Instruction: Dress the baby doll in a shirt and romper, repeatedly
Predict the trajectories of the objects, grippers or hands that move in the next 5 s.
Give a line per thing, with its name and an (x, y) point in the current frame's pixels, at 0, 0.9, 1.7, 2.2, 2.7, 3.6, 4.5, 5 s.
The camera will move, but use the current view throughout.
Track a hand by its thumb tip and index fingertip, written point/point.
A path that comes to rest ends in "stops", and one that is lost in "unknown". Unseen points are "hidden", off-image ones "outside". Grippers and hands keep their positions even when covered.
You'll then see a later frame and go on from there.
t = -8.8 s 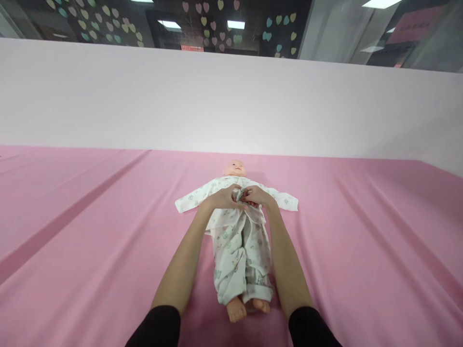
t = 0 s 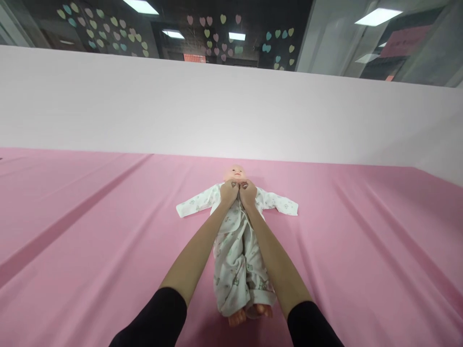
white printed baby shirt: (238, 198) (238, 199) (237, 201) (238, 200) (238, 201) (238, 199) (238, 198) (256, 203)
left hand: (237, 184)/(239, 184) (236, 182)/(237, 184) (237, 196)/(240, 196) (238, 195)/(241, 192) (241, 205)/(237, 212) (241, 207)/(241, 213) (239, 211)/(243, 209) (167, 192)/(161, 182)
right hand: (242, 185)/(240, 183) (242, 186)/(239, 184) (244, 198)/(241, 198) (245, 198)/(244, 191) (246, 204)/(241, 205) (248, 208)/(245, 210) (244, 206)/(242, 198) (310, 200)/(314, 192)

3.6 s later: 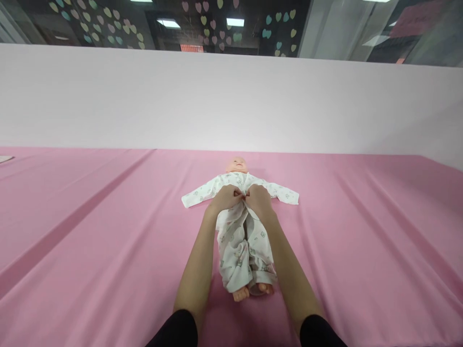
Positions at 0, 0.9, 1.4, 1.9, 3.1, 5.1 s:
white printed baby shirt: (239, 190) (240, 189) (259, 194) stops
white printed baby pants: (245, 251) (245, 251) (245, 251) (240, 236) (246, 251) outside
left hand: (242, 196)/(242, 202) (240, 200)/(244, 198) (171, 183)/(165, 174) (235, 190)/(233, 185) (245, 251)/(232, 240) unknown
right hand: (249, 197)/(246, 199) (246, 195)/(244, 187) (309, 188)/(314, 181) (234, 191)/(235, 184) (248, 257)/(254, 232) unknown

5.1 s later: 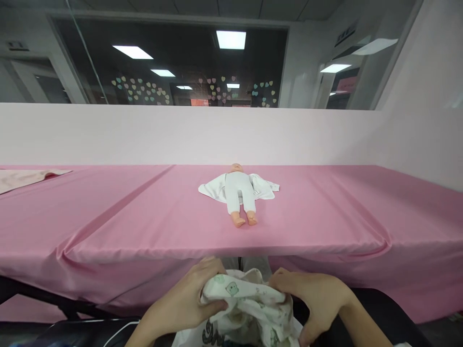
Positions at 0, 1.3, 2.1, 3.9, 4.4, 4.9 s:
white printed baby pants: (250, 304) (226, 265) (250, 269) hidden (400, 317) (400, 317)
left hand: (224, 305)/(223, 288) (174, 206)/(162, 221) (244, 283)/(228, 245) (268, 312)/(272, 308) (264, 311)/(268, 307) (259, 280)/(264, 273)
right hand: outside/(267, 301) (267, 222)/(285, 230) (268, 260)/(272, 257) unknown

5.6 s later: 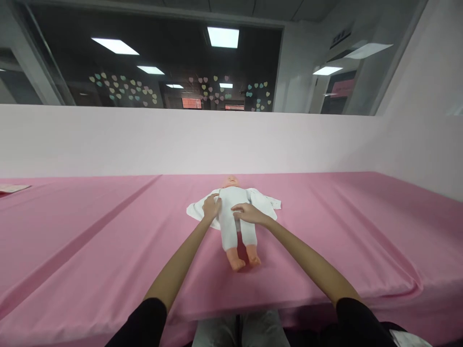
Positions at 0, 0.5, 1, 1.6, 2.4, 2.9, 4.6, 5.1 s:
baby doll with white cloth body: (234, 205) (234, 205) (234, 205) (234, 210) (235, 209) (237, 207) (184, 204) hidden
left hand: (219, 200)/(220, 195) (212, 198)/(214, 199) (208, 202)/(207, 199) (202, 210)/(199, 203) (207, 208)/(208, 203) (231, 195)/(226, 198) (180, 193)/(177, 193) unknown
right hand: (234, 215)/(230, 211) (214, 207)/(215, 202) (211, 202)/(213, 196) (210, 201)/(210, 198) (212, 201)/(213, 192) (245, 193)/(245, 191) unknown

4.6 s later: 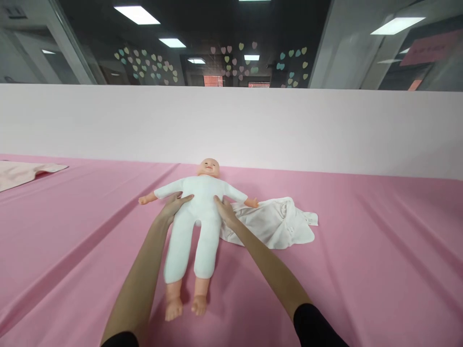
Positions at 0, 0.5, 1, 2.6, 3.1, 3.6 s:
baby doll with white cloth body: (200, 207) hidden hidden (188, 242) stops
white printed baby shirt: (268, 223) (268, 223) (257, 225) hidden hidden hidden

